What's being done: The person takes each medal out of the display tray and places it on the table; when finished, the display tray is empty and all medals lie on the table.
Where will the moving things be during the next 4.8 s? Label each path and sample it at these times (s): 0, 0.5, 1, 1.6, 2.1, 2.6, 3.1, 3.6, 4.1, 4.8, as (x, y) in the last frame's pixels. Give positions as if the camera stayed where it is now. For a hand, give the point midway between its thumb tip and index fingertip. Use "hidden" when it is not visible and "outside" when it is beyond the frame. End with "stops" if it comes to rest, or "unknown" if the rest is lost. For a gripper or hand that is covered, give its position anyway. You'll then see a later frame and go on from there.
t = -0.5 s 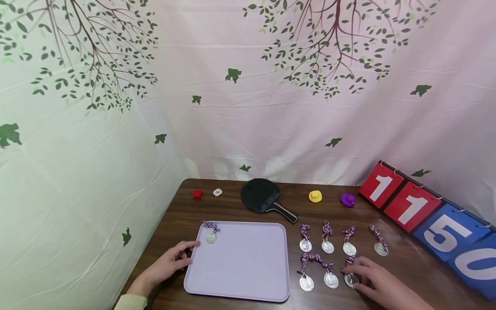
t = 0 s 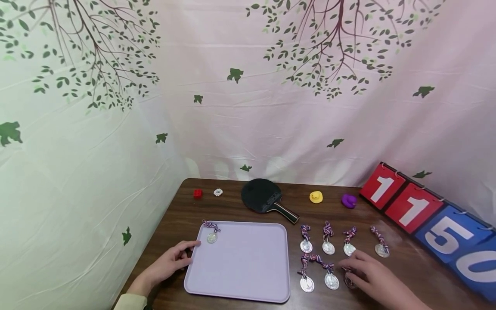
silver medal with striped ribbon: (212, 235) (212, 235) (212, 235) (212, 235) (210, 236) (210, 236) (215, 237) (233, 241) (272, 241) (338, 254)
right hand: (346, 276) (297, 260) (251, 248) (215, 239) (213, 240) (212, 240) (217, 240) (236, 244) (277, 244) (344, 257)

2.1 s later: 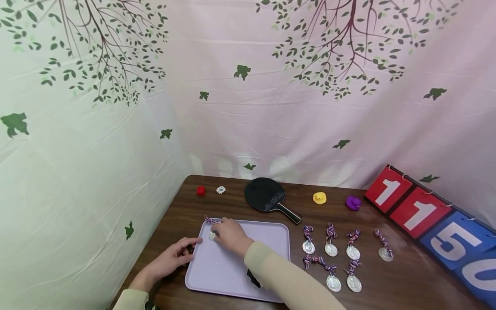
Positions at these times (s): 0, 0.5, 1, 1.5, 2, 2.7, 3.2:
silver medal with striped ribbon: (212, 233) (212, 234) (218, 235) (235, 240) (275, 241) (341, 256) (384, 272)
right hand: (216, 238) (215, 238) (220, 238) (239, 243) (281, 244) (348, 259) (389, 276)

